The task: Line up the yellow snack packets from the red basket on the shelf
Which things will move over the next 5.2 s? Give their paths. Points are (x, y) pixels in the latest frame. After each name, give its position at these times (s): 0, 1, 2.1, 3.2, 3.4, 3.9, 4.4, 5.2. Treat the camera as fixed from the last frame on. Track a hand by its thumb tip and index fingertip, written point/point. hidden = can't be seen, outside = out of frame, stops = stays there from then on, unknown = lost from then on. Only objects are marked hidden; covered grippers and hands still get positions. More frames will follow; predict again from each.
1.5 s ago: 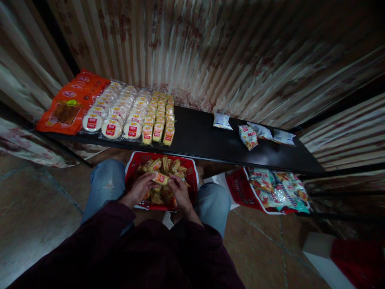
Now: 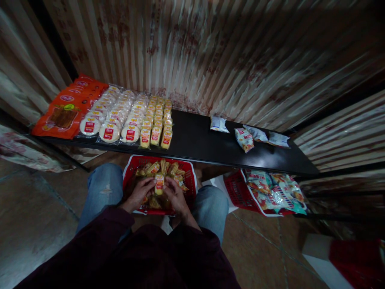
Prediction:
yellow snack packet with red label: (159, 185) (163, 176) (174, 174) (187, 169) (190, 160) (198, 147) (195, 131) (194, 116)
left hand: (158, 182)/(158, 182) (162, 175)/(161, 173) (171, 179)/(171, 168) (180, 176)/(184, 165) (185, 170)/(188, 160) (201, 153)/(199, 150) (203, 135)/(196, 138) (190, 118)/(192, 118)
right hand: (163, 187)/(164, 180) (166, 186)/(167, 178) (178, 180)/(177, 176) (190, 173)/(190, 167) (192, 167)/(194, 161) (205, 159)/(202, 152) (201, 145)/(199, 140) (193, 126)/(192, 124)

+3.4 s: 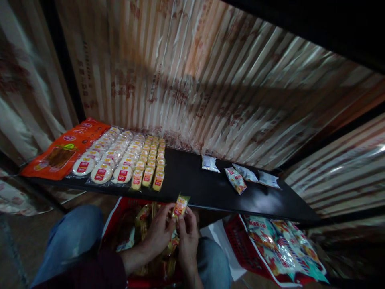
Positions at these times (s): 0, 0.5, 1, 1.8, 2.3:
yellow snack packet with red label: (180, 207) (187, 192) (184, 175) (184, 160) (182, 163)
left hand: (174, 220)/(178, 206) (190, 200)/(189, 196) (191, 181)/(186, 182) (179, 163)/(182, 162) (181, 167)/(180, 164)
right hand: (182, 216)/(184, 207) (195, 207)/(191, 197) (190, 190)/(188, 184) (182, 168)/(182, 166) (182, 168)/(184, 165)

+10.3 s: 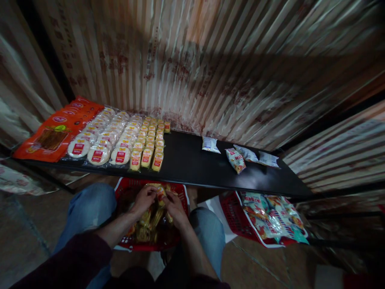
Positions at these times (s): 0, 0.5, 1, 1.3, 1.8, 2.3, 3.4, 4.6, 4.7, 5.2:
yellow snack packet with red label: (160, 194) (163, 201) (162, 202) (164, 198) (166, 196) (163, 196) (162, 201) (169, 196) (170, 197) (174, 197)
left hand: (156, 194)/(158, 191) (160, 196)/(161, 192) (159, 193)/(160, 192) (161, 194)/(159, 191) (164, 199)/(163, 195) (163, 198)/(163, 195) (161, 206)/(164, 199) (165, 201)/(164, 199) (165, 201)/(166, 198) (167, 201)/(169, 197)
right hand: (163, 196)/(163, 192) (166, 203)/(165, 196) unknown

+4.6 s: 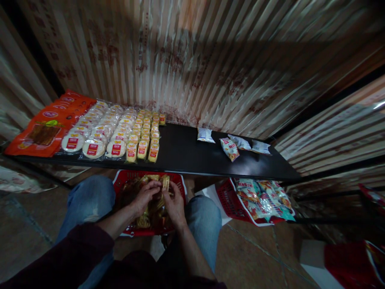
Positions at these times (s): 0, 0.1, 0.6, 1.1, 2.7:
yellow snack packet with red label: (165, 184) (167, 185) (171, 184) (174, 180) (171, 126)
left hand: (162, 189)/(162, 187) (162, 189)/(163, 186) (163, 189)/(166, 185) (167, 187)/(170, 181) unknown
right hand: (165, 189)/(166, 182) (165, 189)/(166, 183) (171, 186)/(175, 182) (175, 182)/(176, 178) (173, 135)/(172, 131)

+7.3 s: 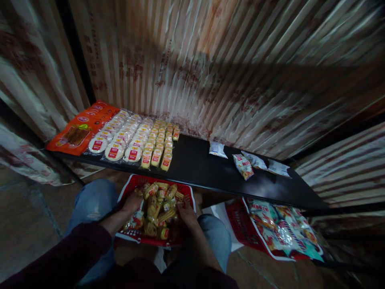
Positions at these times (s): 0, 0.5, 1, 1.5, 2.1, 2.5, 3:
right hand: (180, 202)/(182, 199) (179, 209)/(181, 209) unknown

